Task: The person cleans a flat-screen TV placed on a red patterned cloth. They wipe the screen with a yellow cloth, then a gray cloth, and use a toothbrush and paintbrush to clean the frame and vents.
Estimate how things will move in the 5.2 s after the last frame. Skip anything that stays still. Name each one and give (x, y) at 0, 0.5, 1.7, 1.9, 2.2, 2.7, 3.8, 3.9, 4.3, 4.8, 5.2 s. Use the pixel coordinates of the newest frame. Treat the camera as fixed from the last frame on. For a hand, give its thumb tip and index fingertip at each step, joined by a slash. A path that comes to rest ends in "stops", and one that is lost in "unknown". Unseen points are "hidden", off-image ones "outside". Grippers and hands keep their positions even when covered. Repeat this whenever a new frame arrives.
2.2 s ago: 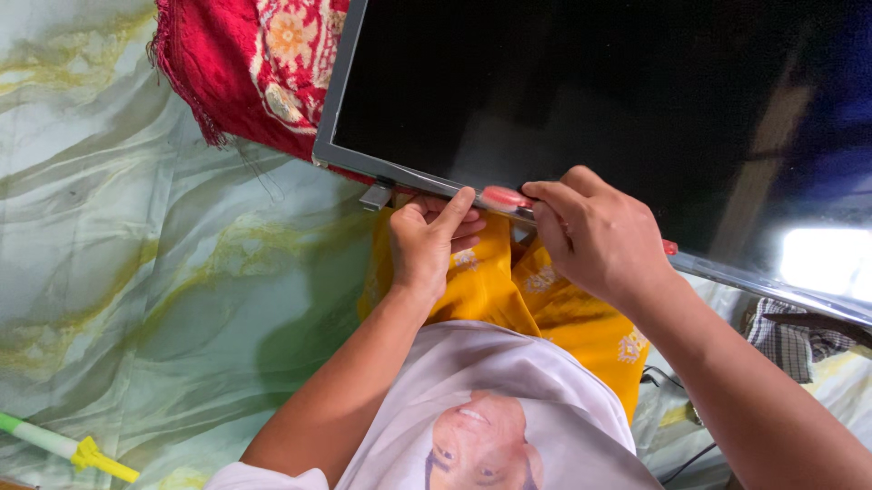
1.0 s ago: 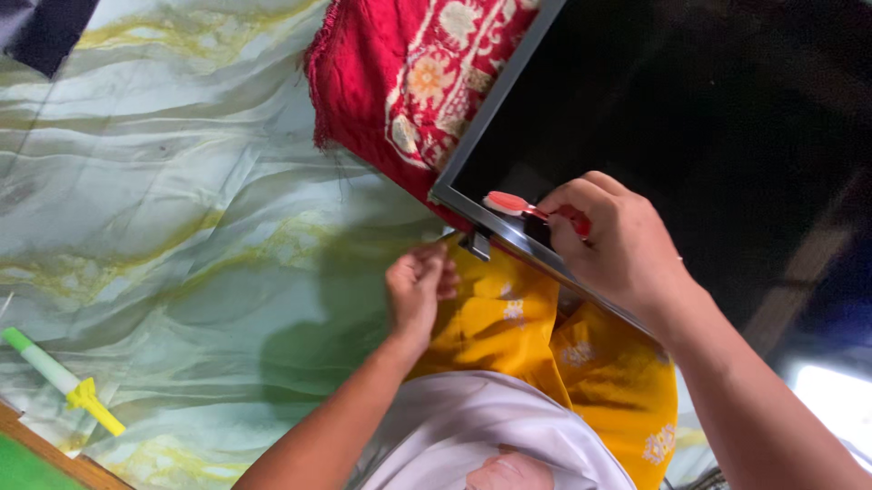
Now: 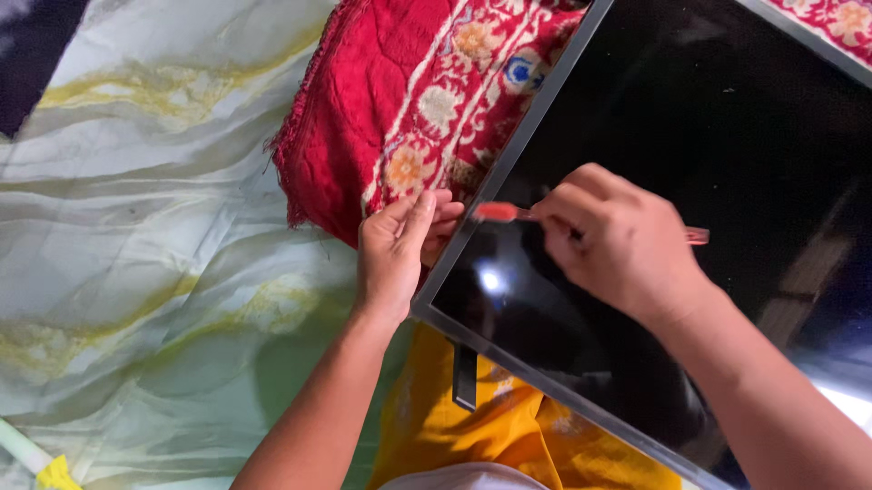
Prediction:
red toothbrush: (586, 223) (676, 136) (760, 27) (751, 28) (786, 33) (810, 88) outside outside outside outside outside
left hand: (422, 196)/(445, 194) (470, 80)/(505, 98) outside/(547, 36) outside/(548, 30) outside/(558, 10) outside outside/(847, 48) outside/(871, 68) outside outside outside
right hand: (546, 229)/(538, 217) (637, 136)/(629, 120) outside (725, 10)/(723, 4) (759, 13)/(756, 6) (781, 63)/(779, 59) outside outside outside outside outside

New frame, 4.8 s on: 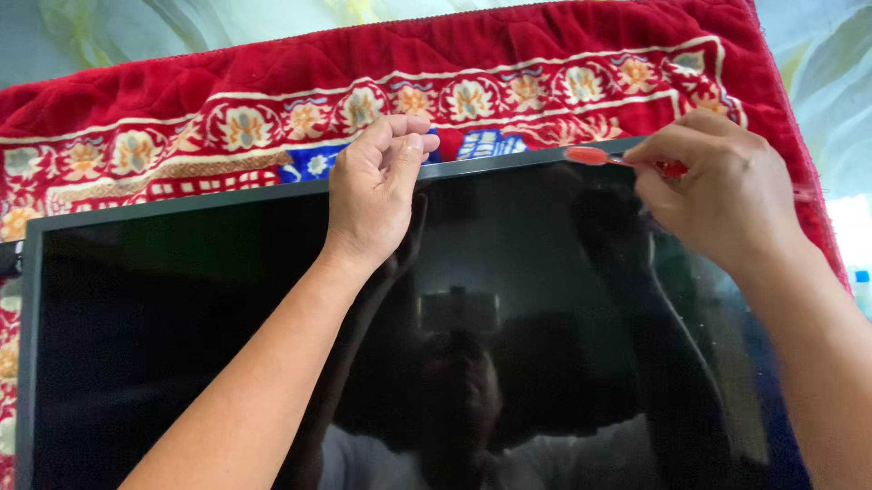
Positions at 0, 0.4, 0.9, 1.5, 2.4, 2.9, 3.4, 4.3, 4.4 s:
red toothbrush: (674, 170) (736, 165) (744, 177) (828, 182) (839, 237) (840, 341) (857, 488) outside outside
left hand: (417, 136)/(426, 129) (488, 127)/(499, 132) (604, 118)/(597, 96) (678, 119)/(654, 89) (681, 164)/(675, 141) (664, 256)/(655, 229) (593, 396)/(601, 355) outside outside
right hand: (634, 169)/(627, 155) (703, 161)/(698, 149) (715, 172)/(709, 159) (785, 171)/(781, 166) (807, 209)/(804, 201) (800, 306)/(799, 295) (845, 473)/(836, 454) outside outside

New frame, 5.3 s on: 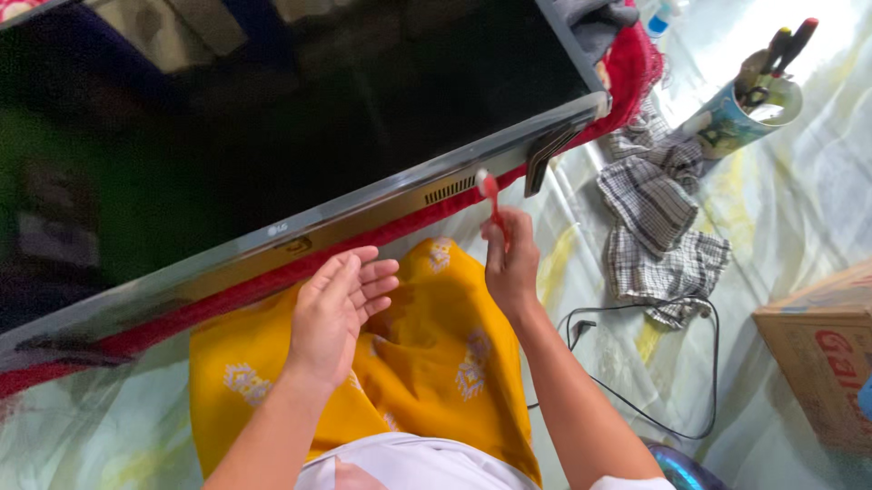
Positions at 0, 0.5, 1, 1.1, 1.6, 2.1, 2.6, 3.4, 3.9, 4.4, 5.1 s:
red toothbrush: (499, 222) (520, 210) (538, 201) (525, 189) (514, 199) (527, 188) (551, 183) (517, 198) (358, 231) (199, 264) (171, 266)
left hand: (350, 262)/(373, 254) (358, 259)/(380, 252) (368, 244)/(388, 237) (373, 242)/(390, 231) (393, 239)/(404, 220) (398, 238)/(411, 220) (394, 235)/(407, 223) (351, 260)/(362, 250) (247, 280)/(261, 263) (103, 312)/(156, 265) (114, 315)/(163, 268)
right hand: (493, 228)/(496, 215) (518, 216)/(521, 207) (535, 205)/(537, 198) (528, 193)/(534, 188) (511, 202)/(512, 199) (528, 191)/(533, 187) (547, 186)/(556, 181) (520, 201)/(527, 193) (371, 233)/(370, 222) (215, 265)/(205, 259) (190, 271)/(177, 263)

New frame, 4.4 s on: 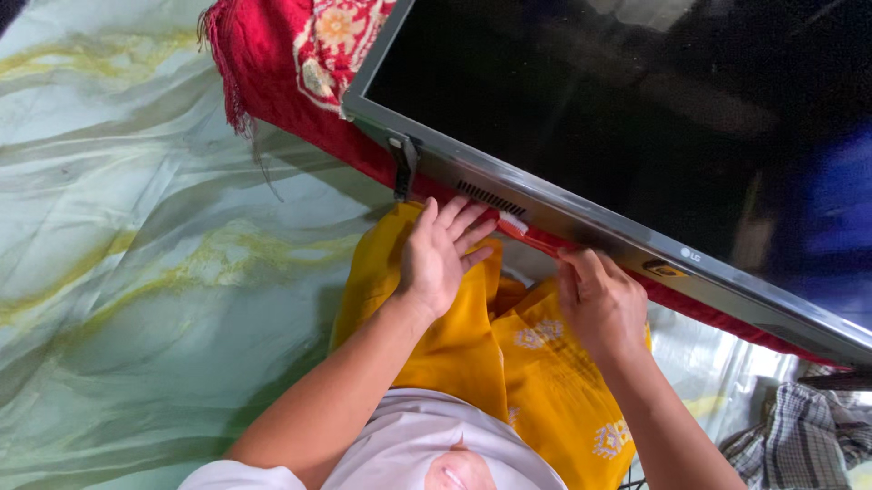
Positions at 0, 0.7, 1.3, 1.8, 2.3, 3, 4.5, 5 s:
red toothbrush: (552, 250) (534, 234) (522, 229) (522, 219) (475, 182) (478, 208) (468, 215) (474, 199)
left hand: (429, 202)/(469, 194) (420, 204)/(465, 198) (412, 205)/(461, 197) (408, 206)/(456, 198) (368, 203)/(396, 189) (362, 190)/(400, 173) stops
right hand: (562, 262)/(565, 254) (546, 251)/(548, 239) (529, 241)/(533, 233) (533, 236)/(539, 229) (488, 195)/(488, 189) (488, 226)/(494, 216) (474, 225)/(477, 224) (481, 216)/(485, 206)

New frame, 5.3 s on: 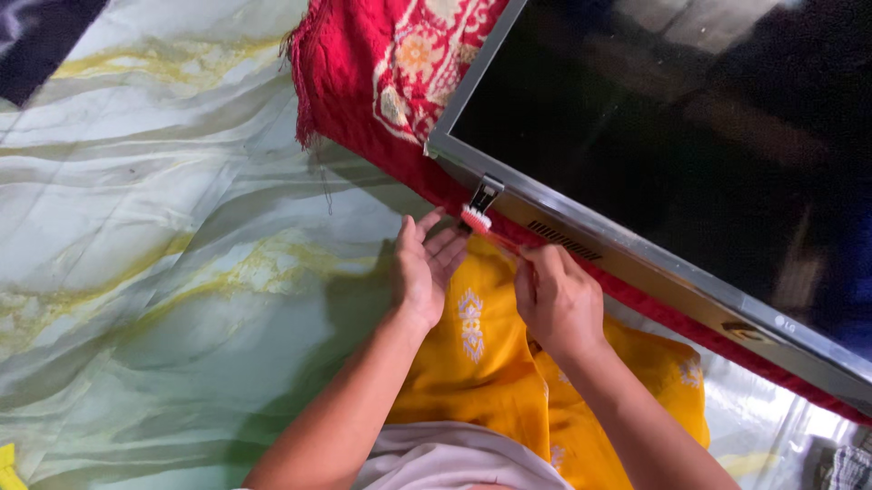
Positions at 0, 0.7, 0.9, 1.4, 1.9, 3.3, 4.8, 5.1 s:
red toothbrush: (518, 252) (523, 254) (540, 251) (545, 261) (530, 257) (578, 279) (605, 306) (606, 306)
left hand: (406, 221)/(439, 210) (408, 223)/(441, 212) (410, 220)/(454, 212) (409, 220)/(461, 211) (405, 218)/(460, 211) (467, 234)/(504, 232) (481, 239)/(531, 245) (484, 237)/(533, 243)
right hand: (523, 262)/(529, 256) (528, 268)/(534, 259) (546, 265)/(551, 256) (551, 269)/(558, 261) (538, 268)/(543, 262) (581, 294)/(591, 285) (607, 317)/(616, 314) (605, 318)/(617, 311)

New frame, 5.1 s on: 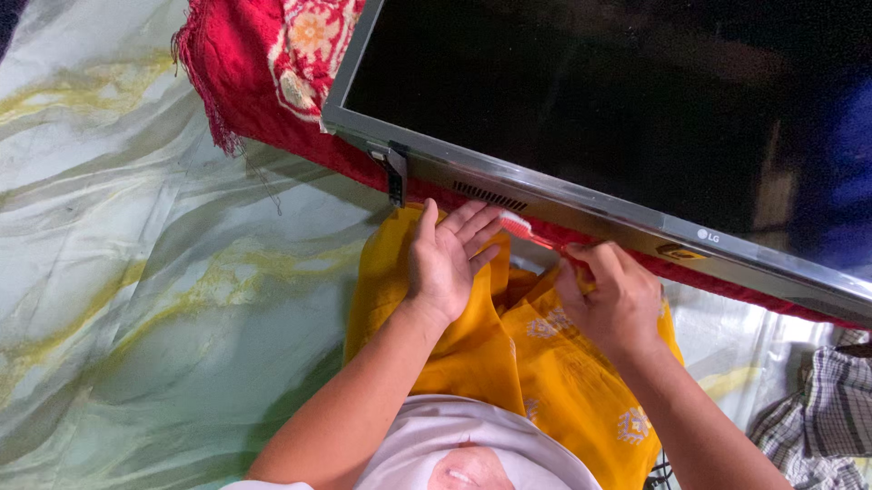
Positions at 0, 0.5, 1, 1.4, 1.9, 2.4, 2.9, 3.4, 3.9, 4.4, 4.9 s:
red toothbrush: (563, 250) (555, 246) (538, 234) (521, 238) (536, 242) (583, 276) (709, 323) (731, 368) (750, 364) (761, 371) (749, 372)
left hand: (428, 201)/(486, 198) (429, 201)/(487, 199) (419, 202)/(474, 192) (415, 202)/(469, 195) (422, 208)/(477, 200) (459, 222)/(511, 219) (587, 273)/(596, 267) (641, 309)/(641, 306) (709, 324)/(706, 319) (718, 326)/(718, 322) (723, 332)/(722, 327)
right hand: (564, 263)/(574, 253) (556, 258)/(564, 250) (540, 246)/(546, 238) (526, 256)/(532, 245) (541, 254)/(546, 248) (585, 289)/(590, 281) (712, 329)/(725, 329) (730, 370)/(740, 368) (749, 362)/(753, 360) (763, 372)/(764, 371) (751, 376)/(754, 378)

